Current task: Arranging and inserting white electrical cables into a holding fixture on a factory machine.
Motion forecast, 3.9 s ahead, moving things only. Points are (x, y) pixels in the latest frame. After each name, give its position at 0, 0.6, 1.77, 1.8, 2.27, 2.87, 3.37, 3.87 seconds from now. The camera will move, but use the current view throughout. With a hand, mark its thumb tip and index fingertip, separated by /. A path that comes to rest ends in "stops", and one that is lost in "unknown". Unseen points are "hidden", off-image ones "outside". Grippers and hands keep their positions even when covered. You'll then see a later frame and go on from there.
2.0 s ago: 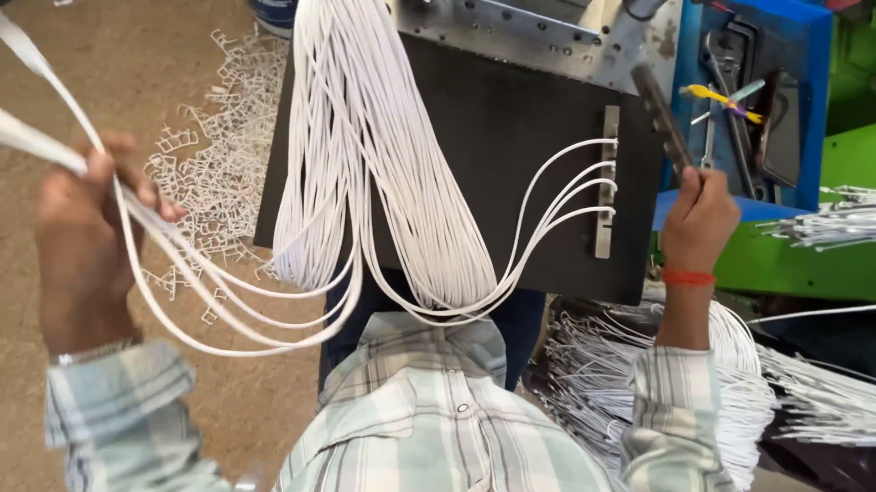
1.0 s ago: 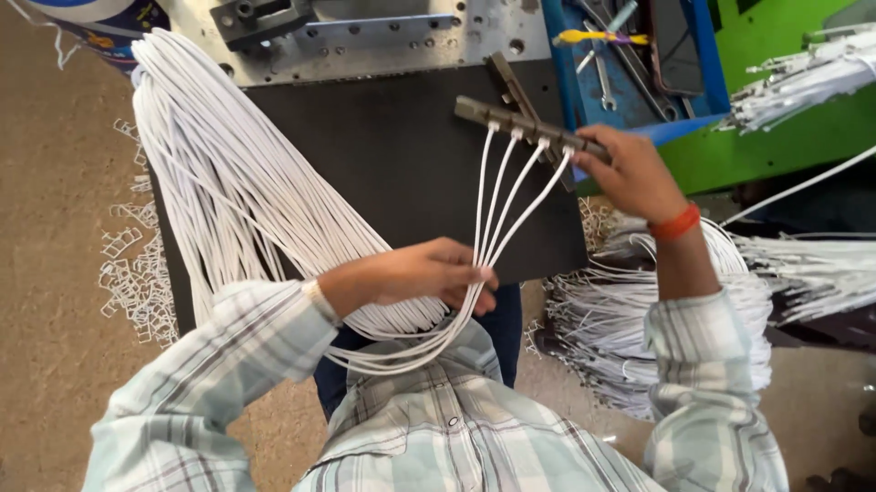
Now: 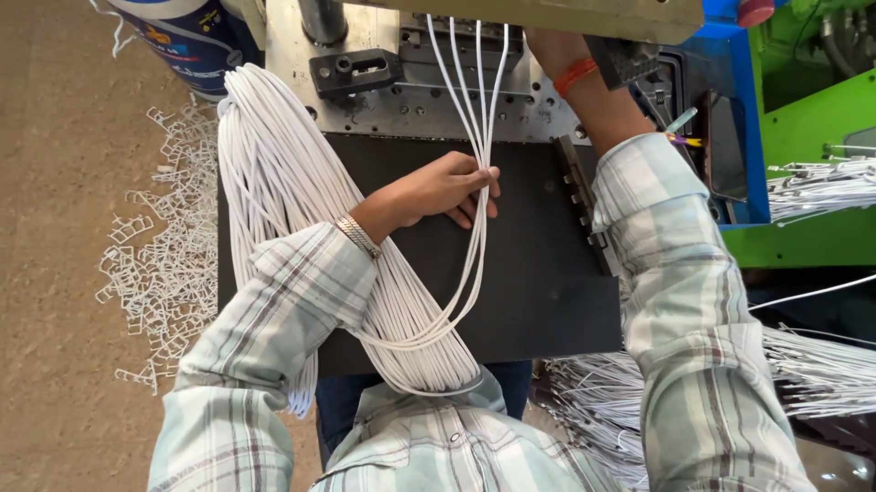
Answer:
bunch of four white cables: (483, 184) (481, 205) (480, 202) (479, 204) (461, 204) (467, 211) stops
left hand: (495, 166)/(491, 196) (438, 54)/(426, 19) (441, 47)/(438, 8) (442, 48)/(440, 9) (453, 46)/(472, 29) (451, 131)/(462, 116) (351, 344)/(350, 332) (356, 339)/(358, 334)
right hand: (537, 17)/(539, 11) (535, 43)/(526, 22) (550, 150)/(556, 132) (559, 182)/(564, 168) (565, 298)/(566, 292) (553, 318)/(565, 296) (559, 322)/(547, 280) (541, 330)/(549, 284)

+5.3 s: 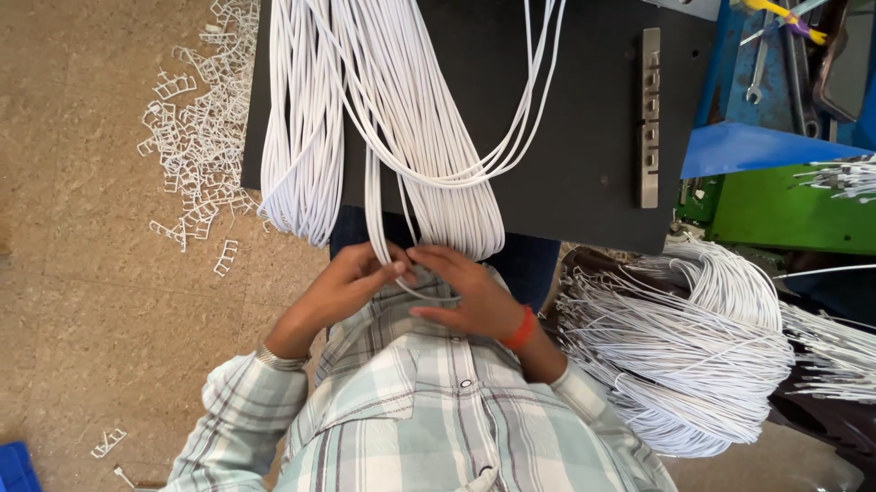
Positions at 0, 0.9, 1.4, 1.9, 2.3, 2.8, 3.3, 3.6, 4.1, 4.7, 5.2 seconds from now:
bunch of four white cables: (387, 262) (599, 271) (612, 258) (626, 247) (617, 251) (614, 250) (614, 247) (612, 248) (621, 247) (605, 249) (609, 241)
left hand: (398, 265)/(405, 264) (605, 309)/(619, 244) (581, 269)/(565, 277) (696, 169)/(705, 139) (683, 65)/(679, 57) (663, 76)/(659, 74) (661, 75)/(658, 73) (686, 120)/(688, 105) (701, 138)/(712, 123) (655, 105)/(647, 102) (711, 200)/(709, 182)
right hand: (419, 315)/(415, 259) (627, 277)/(645, 252) (710, 214)/(674, 184) (663, 210)/(654, 191) (681, 204)/(672, 190) (682, 209)/(675, 195) (681, 210)/(675, 196) (687, 212)/(683, 194) (697, 210)/(679, 191) (683, 208)/(659, 194) (655, 208)/(657, 192)

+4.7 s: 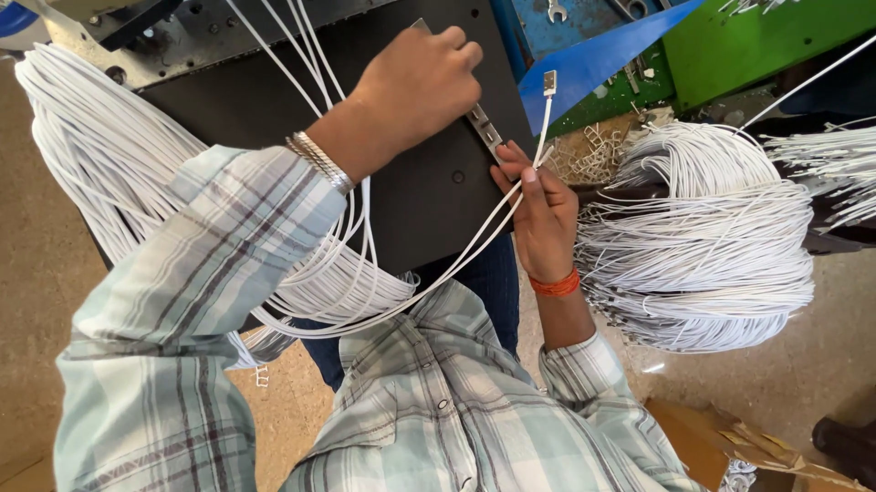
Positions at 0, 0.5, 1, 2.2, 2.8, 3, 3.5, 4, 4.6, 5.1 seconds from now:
bunch of four white cables: (331, 98) (331, 98) (331, 98) (331, 98) (331, 98) (331, 98) (308, 155) (232, 160) (244, 162) (231, 175)
bunch of four white cables: (465, 256) (466, 246) (397, 242) (405, 246) (405, 247) (407, 263) stops
left hand: (451, 94)/(443, 96) (538, 159)/(532, 140) (469, 120)/(467, 116) (486, 141)/(482, 137) (503, 159)/(490, 151) (456, 92)/(442, 80) (277, 29)/(276, 35) (298, 57)/(327, 63) (299, 58)/(327, 73) (269, 43)/(297, 57)
right hand: (532, 171)/(507, 168) (521, 176)/(517, 160) (533, 171)/(517, 162) (543, 171)/(523, 154) (523, 174)/(527, 146) (511, 176)/(521, 139) (470, 182)/(481, 145) (466, 190)/(478, 143) (465, 193)/(477, 130) (463, 201)/(477, 137)

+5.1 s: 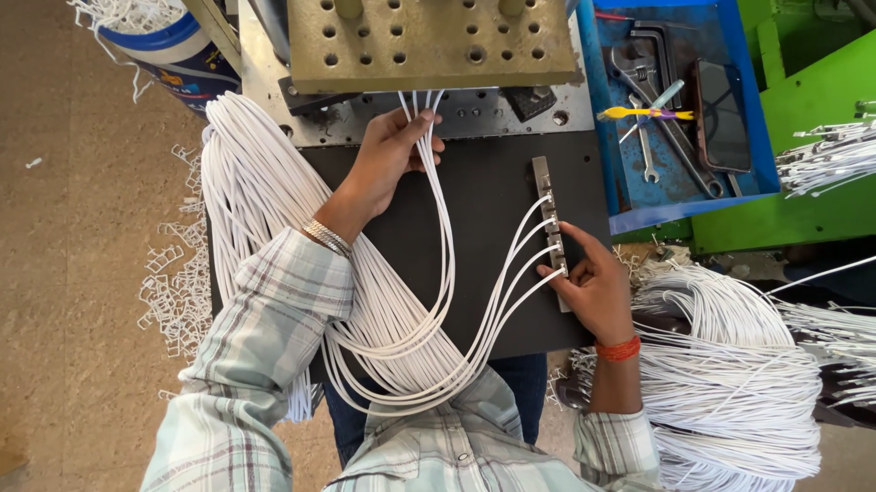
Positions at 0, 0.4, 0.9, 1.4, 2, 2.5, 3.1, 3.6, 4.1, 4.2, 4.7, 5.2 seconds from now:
slotted metal fixture bar: hidden hidden hidden hidden hidden hidden (446, 71) (563, 183) (573, 196) stops
slotted metal fixture bar: (552, 232) (552, 232) (552, 232) (552, 232) (552, 232) (552, 232) (552, 232) (552, 232) (541, 217) (555, 223) (488, 58) hidden
bunch of four white cables: (443, 219) (443, 217) (441, 215) (439, 213) (442, 213) (455, 203) (432, 234) (176, 391) hidden hidden hidden hidden
bunch of four white cables: (490, 321) (490, 321) (490, 321) (490, 321) (490, 321) (490, 321) (490, 321) (490, 321) (486, 317) (501, 319) (444, 227) (456, 187)
left hand: (426, 112)/(438, 126) (430, 121)/(441, 137) (438, 130)/(436, 142) (437, 131)/(432, 146) (440, 128)/(440, 134) (439, 125)/(436, 138) (418, 165)/(430, 191) (114, 350)/(119, 367) (471, 282)/(472, 253) (517, 302)/(513, 289) (454, 232)/(462, 264) (450, 139)/(457, 175)
right hand: (541, 273)/(564, 222) (589, 220)/(581, 187) (479, 52)/(479, 36) (440, 29)/(441, 23) (508, 152)/(489, 131) outside (519, 97)/(528, 116) (599, 211)/(613, 206) (565, 267)/(575, 237) (587, 264)/(595, 242) (546, 79)/(544, 58) (498, 26)/(493, 5)

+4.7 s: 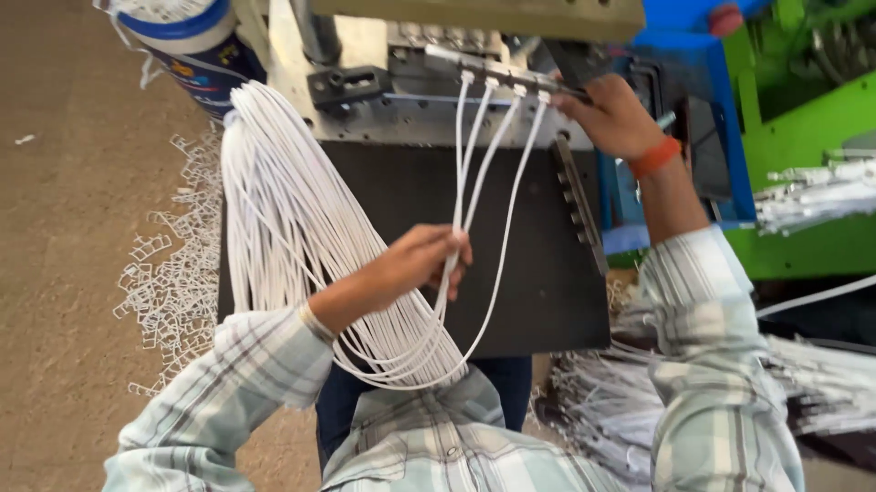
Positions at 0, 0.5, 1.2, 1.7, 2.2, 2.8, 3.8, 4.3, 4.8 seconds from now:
slotted metal fixture bar: (578, 205) (578, 205) (578, 205) (578, 205) (578, 205) (578, 205) (564, 200) (558, 225) (568, 230)
slotted metal fixture bar: (506, 77) hidden hidden hidden hidden (453, 49) hidden hidden hidden
bunch of four white cables: (458, 232) (462, 195) (465, 213) (459, 211) (465, 227) stops
left hand: (466, 238)/(470, 269) (468, 149)/(471, 184) (412, 67)/(404, 70) (415, 73)/(413, 63) (431, 34)/(432, 21) (377, 423)/(390, 420) (391, 390)/(390, 366) (387, 373)/(376, 370) (369, 384)/(365, 376)
right hand: (558, 102)/(557, 82) (507, 47)/(504, 27) (471, 35)/(469, 8) (446, 45)/(449, 26) (561, 284)/(559, 271) (525, 340)/(546, 292) (560, 249)/(580, 222) (570, 269)/(579, 250) (405, 442)/(385, 404)

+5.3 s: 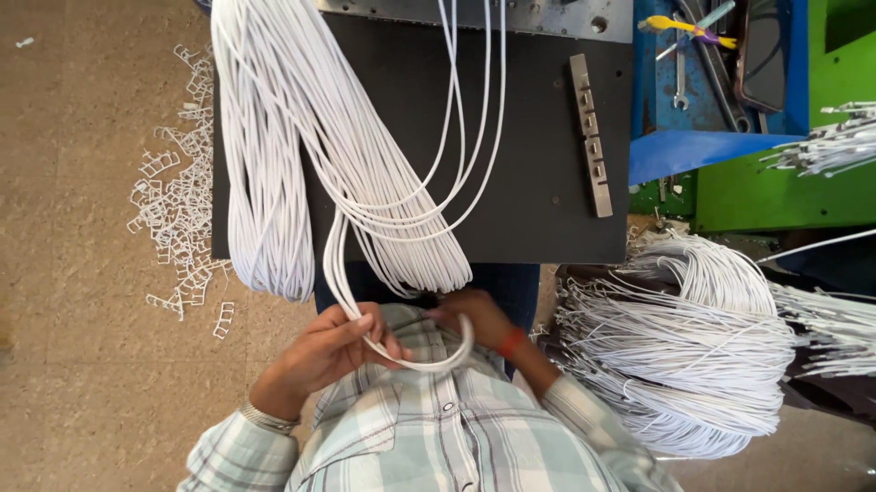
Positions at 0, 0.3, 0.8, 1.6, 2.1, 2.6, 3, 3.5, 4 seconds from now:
bunch of four white cables: (390, 355) (509, 306) (579, 209) (561, 244) (550, 250) (556, 247) (541, 222) (524, 226) (516, 229)
left hand: (367, 313)/(379, 336) (457, 336)/(468, 322) (575, 216)/(563, 237) (662, 93)/(672, 74) (588, 75)/(585, 76) (600, 86)/(590, 85) (668, 124)/(667, 123) (600, 112)/(591, 113) (706, 112)/(715, 102)
right hand: (437, 319)/(437, 317) (581, 323)/(585, 306) (664, 188)/(614, 164) (621, 201)/(604, 197) (623, 199)/(606, 195) (634, 201)/(616, 190) (650, 201)/(630, 193) (646, 200)/(620, 194) (648, 198)/(626, 180)

